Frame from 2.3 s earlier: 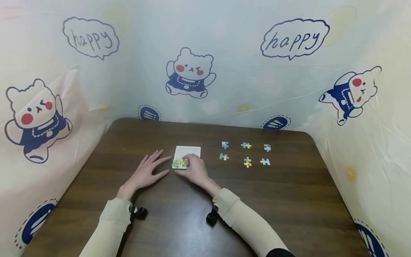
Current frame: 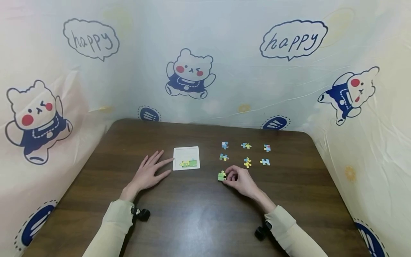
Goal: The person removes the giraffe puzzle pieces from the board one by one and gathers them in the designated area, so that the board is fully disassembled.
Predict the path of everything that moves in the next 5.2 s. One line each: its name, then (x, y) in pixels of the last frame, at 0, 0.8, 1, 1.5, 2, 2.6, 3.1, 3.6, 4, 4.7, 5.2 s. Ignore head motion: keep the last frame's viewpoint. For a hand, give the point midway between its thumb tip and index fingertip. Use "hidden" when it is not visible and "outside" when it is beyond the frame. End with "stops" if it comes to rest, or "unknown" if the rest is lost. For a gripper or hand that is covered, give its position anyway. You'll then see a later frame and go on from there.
yellow and green puzzle piece: (186, 164) (186, 164) (186, 164) (186, 164) (186, 164) (185, 163) (185, 163) (185, 163) (191, 162) (225, 173) (247, 178)
right hand: (218, 179) (216, 175) (208, 169) (182, 165) (180, 165) (180, 165) (180, 164) (180, 164) (186, 163) (222, 173) (243, 179)

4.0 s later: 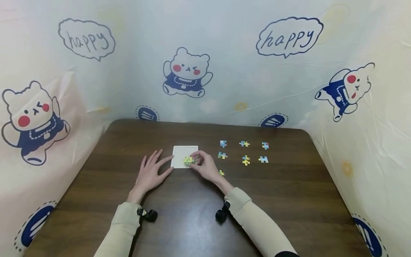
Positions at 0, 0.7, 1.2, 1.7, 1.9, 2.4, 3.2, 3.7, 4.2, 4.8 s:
yellow and green puzzle piece: (189, 161) (223, 171) (245, 176) (244, 181) stops
right hand: (184, 162) (220, 172) (241, 177) (242, 183) (241, 182) (217, 165) (186, 161) (185, 163) stops

